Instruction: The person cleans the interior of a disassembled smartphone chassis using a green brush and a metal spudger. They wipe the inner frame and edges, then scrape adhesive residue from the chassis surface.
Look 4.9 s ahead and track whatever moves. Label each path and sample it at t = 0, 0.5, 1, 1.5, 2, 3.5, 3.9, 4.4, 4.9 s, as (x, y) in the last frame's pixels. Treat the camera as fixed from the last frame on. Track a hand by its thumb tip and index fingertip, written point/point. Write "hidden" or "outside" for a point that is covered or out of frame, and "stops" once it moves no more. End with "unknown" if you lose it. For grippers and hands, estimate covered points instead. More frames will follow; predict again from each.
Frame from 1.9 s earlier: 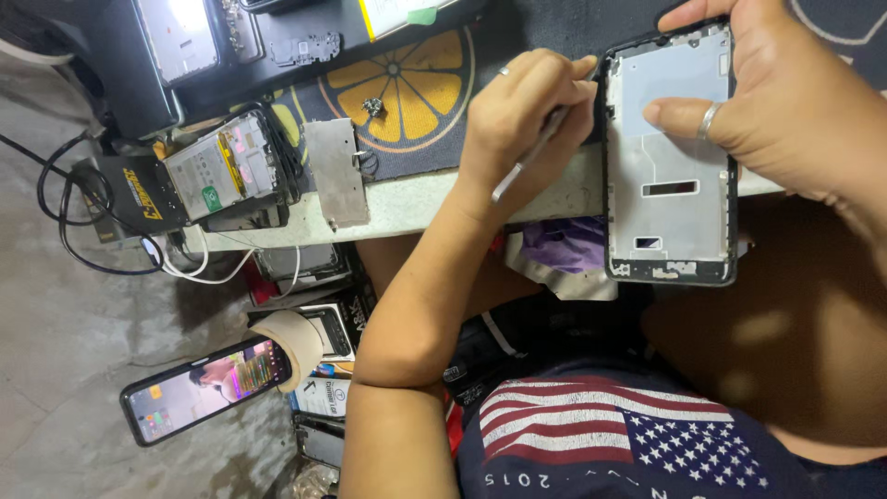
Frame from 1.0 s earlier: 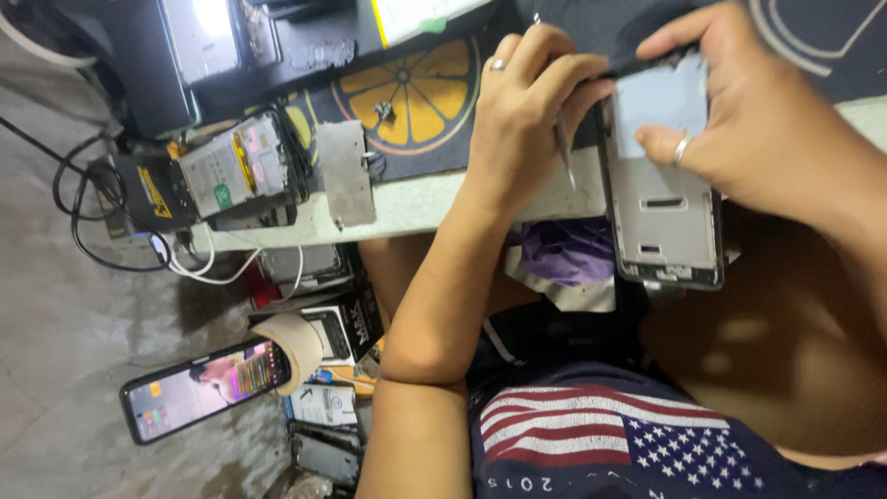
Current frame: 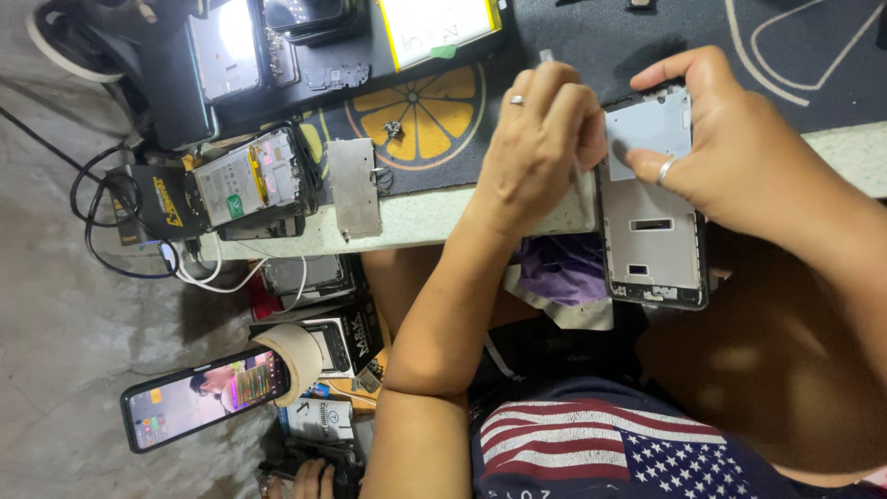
smartphone chassis with black rim and silver plate: (651, 197) (654, 194) (631, 192) (628, 193) (630, 195) (631, 197) (633, 190) (631, 195) (632, 199)
metal spudger: (568, 141) (505, 314) (501, 264) (540, 250) (572, 246) (582, 217) (591, 186) (589, 195) (578, 217)
left hand: (591, 121)/(586, 107) (575, 285)/(545, 272) (524, 231)/(527, 209) (574, 217)/(575, 202) (585, 204)/(589, 186) (596, 185)/(599, 164) (601, 159)/(604, 135) (601, 163)/(605, 141) (593, 182)/(597, 163)
right hand: (636, 163)/(657, 87) (636, 155)/(648, 90) (631, 145)/(669, 77) (631, 145)/(667, 74) (635, 145)/(669, 72) (634, 143)/(670, 77) (632, 136)/(669, 70) (635, 145)/(671, 86) (631, 149)/(665, 86)

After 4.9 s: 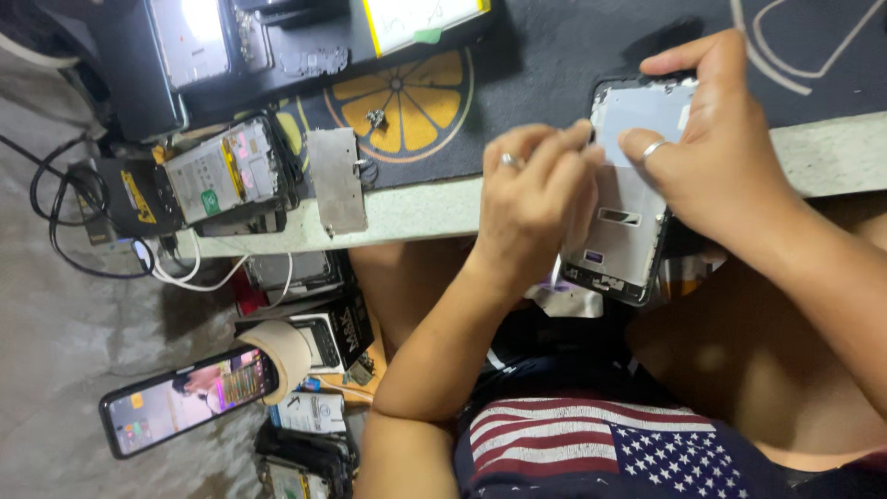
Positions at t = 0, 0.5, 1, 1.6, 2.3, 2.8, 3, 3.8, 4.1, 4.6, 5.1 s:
smartphone chassis with black rim and silver plate: (628, 187) (634, 201) (658, 193) (684, 194) (704, 194) (698, 196) (701, 199) (696, 198) stops
metal spudger: (571, 208) (544, 244) (524, 225) (524, 218) (532, 225) (541, 212) (535, 229) (522, 214) (525, 221) (534, 207) (529, 217)
left hand: (586, 170)/(591, 150) (568, 211)/(577, 185) (550, 190)/(550, 169) (548, 185)/(555, 168) (560, 190)/(565, 170) (564, 188)/(572, 165) (562, 196)/(569, 173) (563, 178)/(553, 173) (563, 174)/(554, 172) (567, 166)/(560, 162) (567, 169)/(560, 165)
right hand: (626, 134)/(663, 65) (617, 162)/(649, 80) (619, 148)/(637, 75) (625, 151)/(617, 99) (634, 152)/(620, 100) (635, 154)/(622, 103) (634, 155)/(623, 104) (621, 152)/(615, 99) (628, 158)/(623, 105) (619, 152)/(614, 96) (632, 154)/(627, 106)

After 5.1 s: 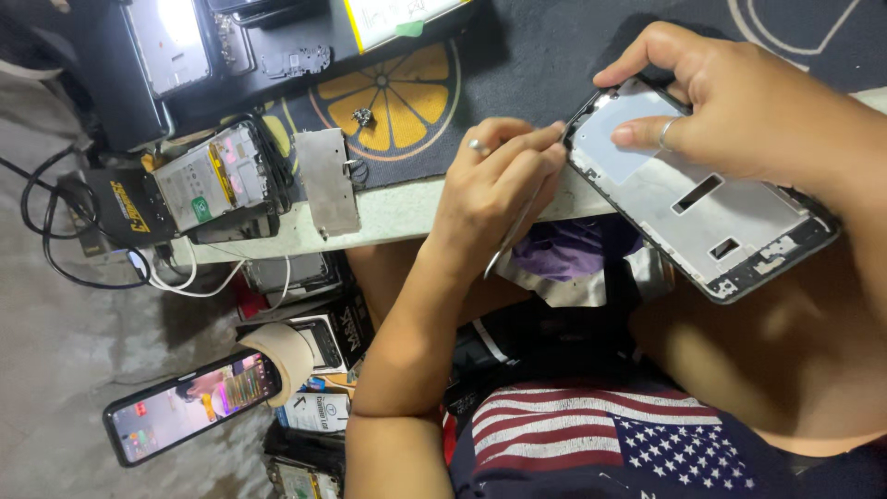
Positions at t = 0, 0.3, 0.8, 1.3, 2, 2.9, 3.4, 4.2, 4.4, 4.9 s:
smartphone chassis with black rim and silver plate: (690, 183) (686, 182) (679, 186) (680, 182) (669, 192) (676, 193) (679, 194) (666, 193) (674, 189) (677, 186)
metal spudger: (525, 208) (523, 208) (543, 149) (532, 146) (498, 207) (519, 200) (513, 210) (524, 211) (526, 205) (517, 197)
left hand: (562, 158)/(555, 153) (555, 159)/(546, 157) (576, 125)/(569, 115) (557, 128)/(542, 131) (523, 186)/(526, 162) (539, 190)/(539, 173) (534, 194)/(532, 182) (532, 202)/(540, 183) (532, 208)/(544, 178) (539, 186)/(533, 174)
right hand: (629, 140)/(623, 89) (615, 139)/(606, 84) stops

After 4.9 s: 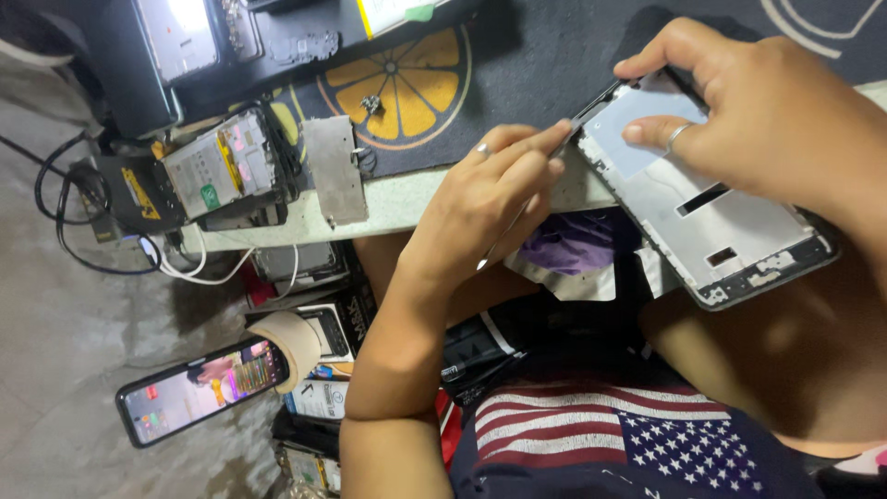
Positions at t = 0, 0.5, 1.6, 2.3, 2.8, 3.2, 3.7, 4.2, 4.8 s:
smartphone chassis with black rim and silver plate: (697, 184) (695, 187) (675, 189) (677, 191) (680, 190) (681, 188) (681, 177) (688, 171) (692, 170)
metal spudger: (529, 194) (538, 193) (528, 209) (531, 200) (543, 185) (542, 181) (527, 184) (533, 173) (542, 174)
left hand: (552, 183)/(547, 171) (559, 181)/(560, 162) (546, 187)/(548, 167) (548, 180)/(552, 161) (558, 166)/(562, 143) (555, 170)/(560, 151) (546, 164)/(556, 142) (548, 171)/(559, 133) (557, 164)/(561, 144)
right hand: (631, 141)/(637, 78) (643, 143)/(658, 64) (628, 242)/(605, 149) (631, 245)/(604, 151) (633, 244)/(604, 150) (637, 243)/(606, 149) (657, 246)/(609, 155) (659, 239)/(613, 149) (659, 233)/(617, 148)

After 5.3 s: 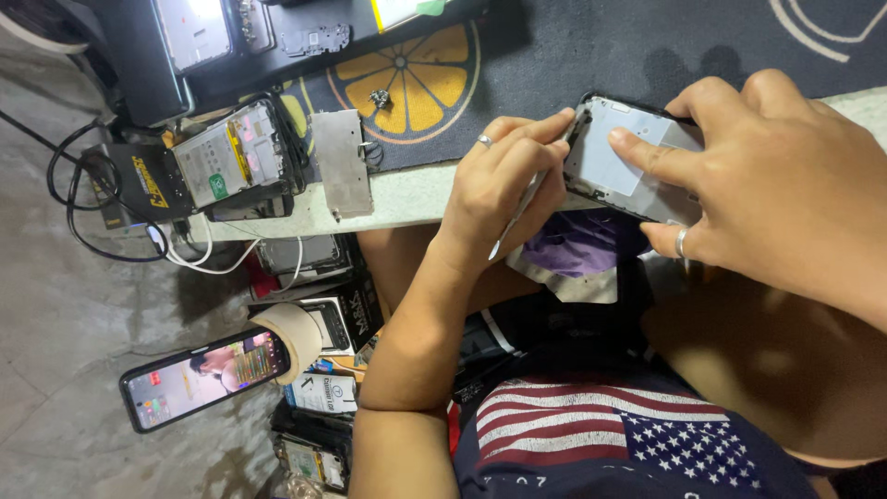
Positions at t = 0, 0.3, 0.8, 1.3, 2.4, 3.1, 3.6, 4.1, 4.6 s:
smartphone chassis with black rim and silver plate: (689, 176) (686, 177) (688, 166) (692, 163) (709, 151) (708, 110) (716, 114) (717, 121) (731, 117)
metal spudger: (534, 186) (539, 188) (537, 166) (530, 160) (560, 127) (553, 141) (504, 243) (520, 240) (529, 218)
left hand: (556, 165)/(554, 155) (562, 159)/(557, 154) (558, 157)/(570, 120) (555, 148)/(578, 106) (584, 112)/(584, 106) (564, 138)/(567, 134) (557, 262)/(536, 238) (548, 221)/(548, 204) (559, 196)/(554, 189)
right hand: (661, 239)/(619, 146) (662, 244)/(619, 150) (666, 230)/(621, 143) (675, 223)/(623, 146) (701, 218)/(628, 142) (670, 184)/(618, 141) (683, 192)/(630, 158) (691, 192)/(621, 163) (700, 222)/(633, 161)

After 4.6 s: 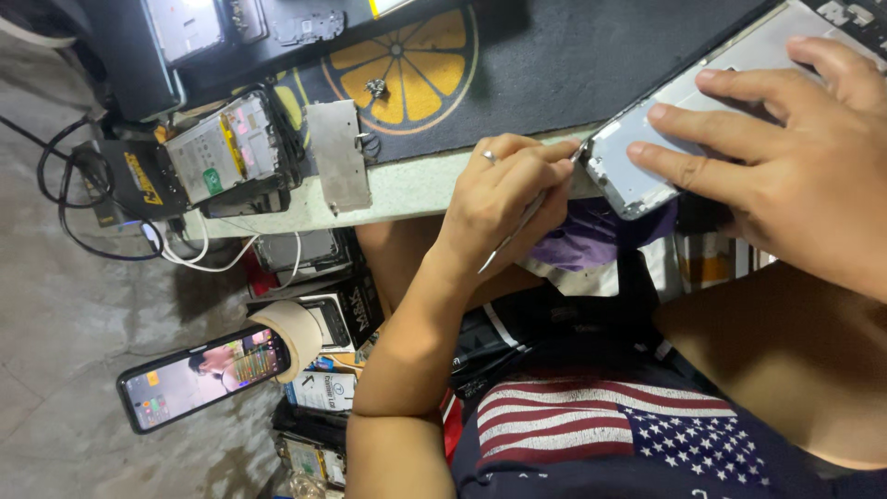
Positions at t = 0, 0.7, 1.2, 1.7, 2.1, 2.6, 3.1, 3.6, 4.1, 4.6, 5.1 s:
smartphone chassis with black rim and silver plate: (741, 100) (739, 105) (741, 106) (718, 129) (717, 133) (709, 136) (712, 128) (705, 129) (711, 125) (706, 131) (702, 129)
metal spudger: (534, 208) (540, 210) (576, 187) (571, 212) (541, 237) (568, 209) (592, 172) (625, 133) (657, 110) (675, 107) (644, 118)
left hand: (564, 185)/(559, 177) (577, 171)/(573, 171) (608, 159)/(605, 149) (605, 178)/(596, 173) (570, 206)/(573, 191) (615, 172)/(608, 161) (636, 131)/(630, 128) (672, 102)/(672, 83) (706, 82)/(692, 72) (705, 91)/(684, 81) (689, 89)/(677, 78)
right hand: (708, 210)/(639, 148) (722, 208)/(637, 155) (724, 200)/(642, 158) (705, 214)/(632, 191) (706, 220)/(622, 190) (707, 227)/(635, 195) (700, 223)/(640, 191) (697, 218)/(624, 192) (693, 217)/(624, 193) (687, 218)/(622, 192) (693, 219)/(614, 191)

